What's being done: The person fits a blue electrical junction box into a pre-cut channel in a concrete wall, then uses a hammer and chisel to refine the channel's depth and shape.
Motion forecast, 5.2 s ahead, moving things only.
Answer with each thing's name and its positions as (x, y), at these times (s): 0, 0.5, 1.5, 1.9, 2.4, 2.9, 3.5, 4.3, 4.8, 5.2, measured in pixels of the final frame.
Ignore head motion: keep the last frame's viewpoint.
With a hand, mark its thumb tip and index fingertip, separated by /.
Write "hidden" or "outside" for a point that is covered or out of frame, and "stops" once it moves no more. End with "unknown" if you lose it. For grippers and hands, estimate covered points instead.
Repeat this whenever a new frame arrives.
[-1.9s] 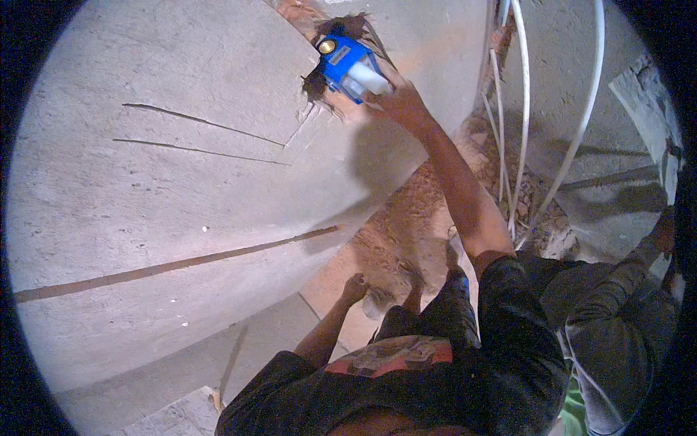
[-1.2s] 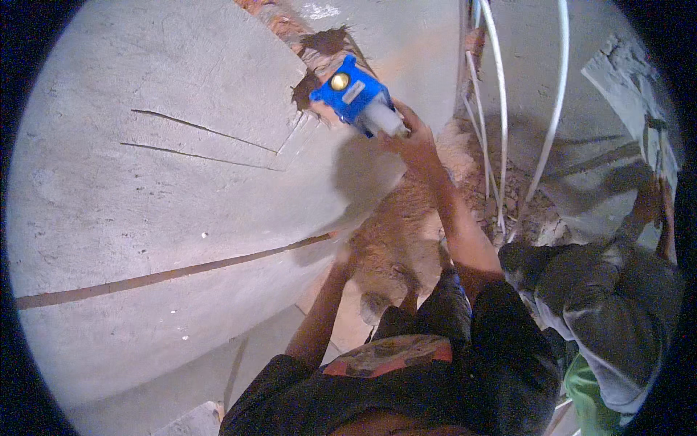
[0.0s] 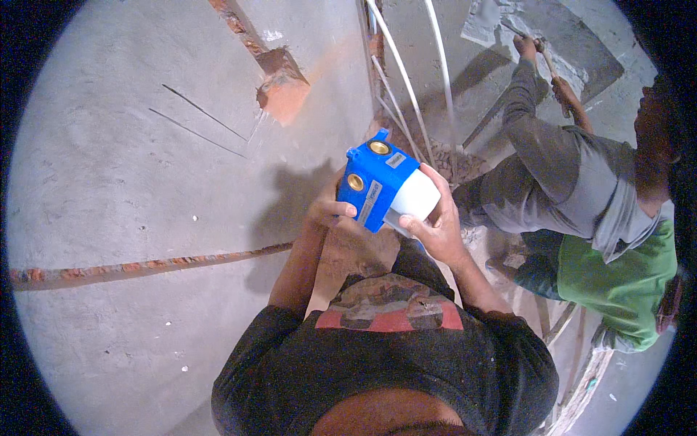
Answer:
blue junction box with white cap: (386, 185) (368, 192) (367, 198) (368, 199) (370, 195) (367, 195) (359, 194) (345, 196) (348, 195) (347, 201)
left hand: (354, 211)/(370, 169) (342, 223)/(347, 157) (344, 228)/(342, 161) (345, 230)/(343, 161) (356, 234)/(327, 156) (355, 233)/(321, 159) (349, 232)/(310, 162) (336, 231)/(297, 167) (338, 234)/(296, 170) (362, 243)/(296, 181)
right hand: (405, 221)/(426, 169) (390, 230)/(407, 178) (390, 235)/(405, 182) (396, 234)/(406, 182) (408, 228)/(404, 173) (408, 225)/(399, 172) (397, 223)/(387, 170) (388, 220)/(369, 172) unknown

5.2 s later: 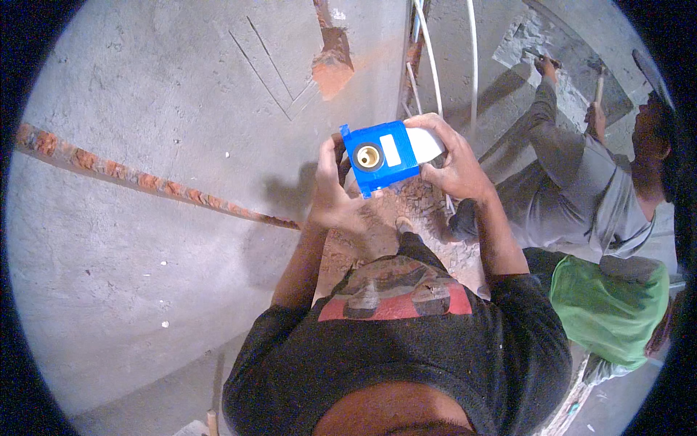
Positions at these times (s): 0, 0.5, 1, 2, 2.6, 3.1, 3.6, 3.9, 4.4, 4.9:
blue junction box with white cap: (389, 153) (385, 158) (384, 157) (371, 146) (364, 91) (338, 69) (331, 63) (330, 63) (327, 64) (325, 67)
left hand: (395, 194)/(343, 131) (390, 196)/(340, 147) (382, 194)/(346, 141) (347, 122)/(363, 136) (331, 68)/(346, 100) (321, 205)/(320, 209) (342, 234)/(335, 238) (341, 216)/(334, 218) (326, 135)/(314, 131) (329, 113)/(308, 101)
right hand: (428, 164)/(413, 126) (425, 160)/(406, 124) (417, 172)/(407, 126) (407, 157)/(402, 117) (373, 116)/(383, 89) (341, 90)/(357, 70) (328, 80)/(343, 60) (328, 80)/(341, 60) (326, 82)/(337, 63) (326, 85)/(338, 68)

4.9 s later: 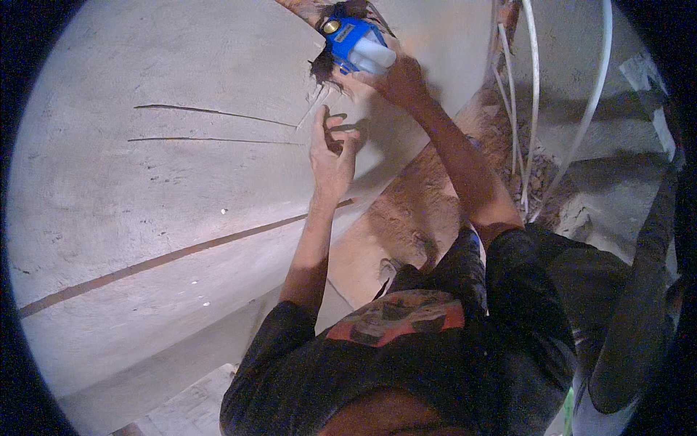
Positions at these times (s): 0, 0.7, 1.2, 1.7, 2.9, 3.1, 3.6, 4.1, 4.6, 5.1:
blue junction box with white cap: (357, 46) (357, 46) (418, 84) (347, 244) (262, 404) (261, 418) stops
left hand: (354, 133)/(326, 110) (354, 139)/(323, 108) (396, 295)/(384, 287) (389, 306)/(383, 302) (276, 402)/(277, 416) (279, 412)/(280, 423) (311, 413)/(314, 420) (306, 410)/(309, 415) (304, 407)/(304, 411) (306, 401)/(303, 405)
right hand: (358, 75)/(378, 44) (360, 73)/(380, 38) (410, 126)/(422, 100) (352, 272)/(350, 244) (261, 398)/(247, 399) (259, 413)/(248, 417) (262, 415)/(257, 418) (261, 414)/(251, 419) (250, 400)/(235, 402) (246, 369)/(241, 367)

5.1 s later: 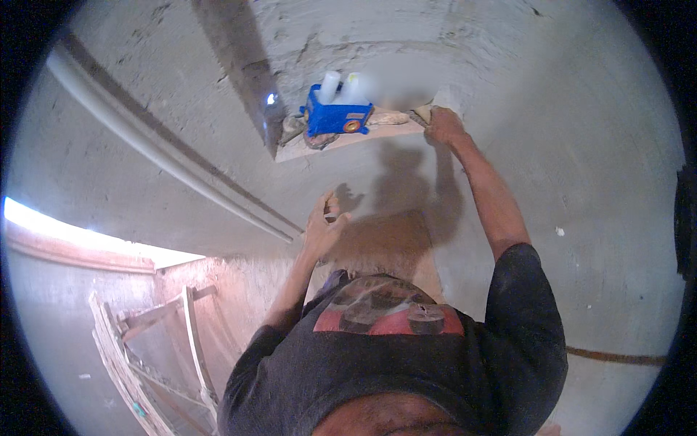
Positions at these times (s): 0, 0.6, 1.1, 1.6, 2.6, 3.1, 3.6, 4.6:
ball-peen hammer with wooden handle: (439, 118) (449, 156) (490, 290) (496, 402) outside outside outside outside
ribbed steel chisel: (419, 118) (438, 139) (484, 266) (503, 364) (530, 423) stops
left hand: (347, 216)/(331, 193) (381, 209)/(377, 192) (475, 273)/(472, 278) (517, 360)/(511, 362) (535, 422)/(532, 423) (538, 423)/(534, 426) (544, 421)/(541, 423) (538, 421)/(536, 423)
right hand: (431, 128)/(434, 116) (439, 171)/(445, 162) (478, 293)/(479, 295) (477, 402)/(475, 400) outside outside (490, 425)/(480, 431) outside

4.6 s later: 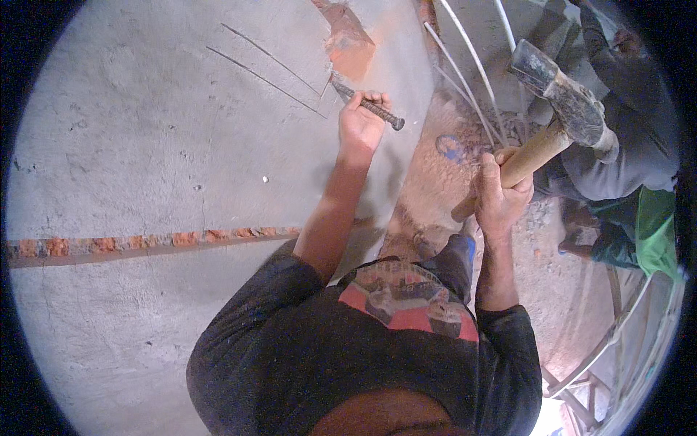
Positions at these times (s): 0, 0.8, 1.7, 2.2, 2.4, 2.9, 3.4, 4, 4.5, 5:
ball-peen hammer with wooden handle: (548, 136) (560, 185) (549, 283) (582, 292) (423, 187) (540, 274) (587, 292) (590, 263) (539, 212) (468, 173)
ribbed steel chisel: (368, 105) (365, 132) (365, 127) (360, 130) (357, 131) (361, 126) (360, 128) (357, 126) (353, 127) (352, 131)
left hand: (358, 93)/(362, 95) (348, 115)/(355, 122) (347, 110)/(354, 118) (342, 113)/(349, 118) (345, 115)/(352, 121) (346, 108)/(354, 114) (345, 111)/(353, 117) (339, 109)/(347, 113) (339, 111)/(346, 114) (337, 113)/(342, 116)
right hand: (488, 158)/(496, 162) (508, 187)/(516, 189) (498, 242)/(489, 243) (514, 243)/(512, 239) (414, 212)/(420, 205) (491, 242)/(480, 241) (537, 250)/(536, 253) (519, 224)/(508, 231) (477, 216)/(478, 218) (445, 204)/(451, 202)

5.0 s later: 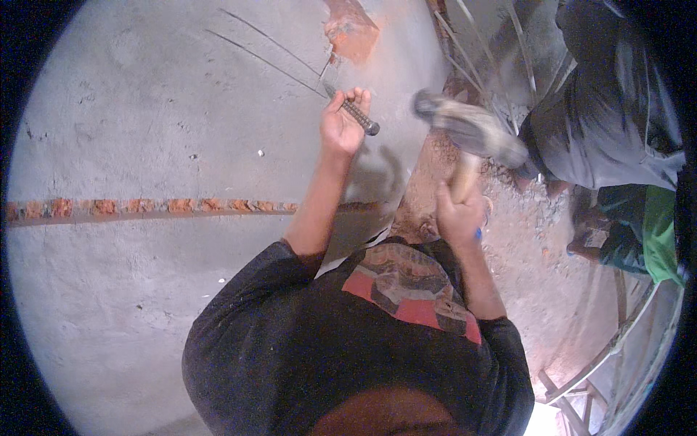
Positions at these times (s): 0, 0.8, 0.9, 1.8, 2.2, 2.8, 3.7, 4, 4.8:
ball-peen hammer with wooden handle: (469, 156) (421, 178) (410, 165) (438, 163) (451, 170) (515, 156) (577, 271) (437, 155) (467, 155)
ribbed steel chisel: (353, 110) (355, 109) (349, 112) (344, 124) (364, 125) (363, 117) (359, 111) (352, 120) (357, 112)
left hand: (339, 92)/(343, 94) (339, 95)/(343, 99) (338, 96)/(343, 100) (347, 106)/(350, 116) (361, 103)/(366, 115) (348, 97)/(354, 104) (341, 91)/(349, 98) (334, 92)/(341, 99) (345, 93)/(351, 100)
right hand: (444, 187)/(451, 186) (421, 197)/(424, 183) (411, 198)/(421, 181) (428, 198)/(438, 193) (441, 206)/(450, 200) (479, 187)/(489, 185) (485, 210)/(490, 203) (429, 184)/(435, 178) (441, 189)/(454, 182)

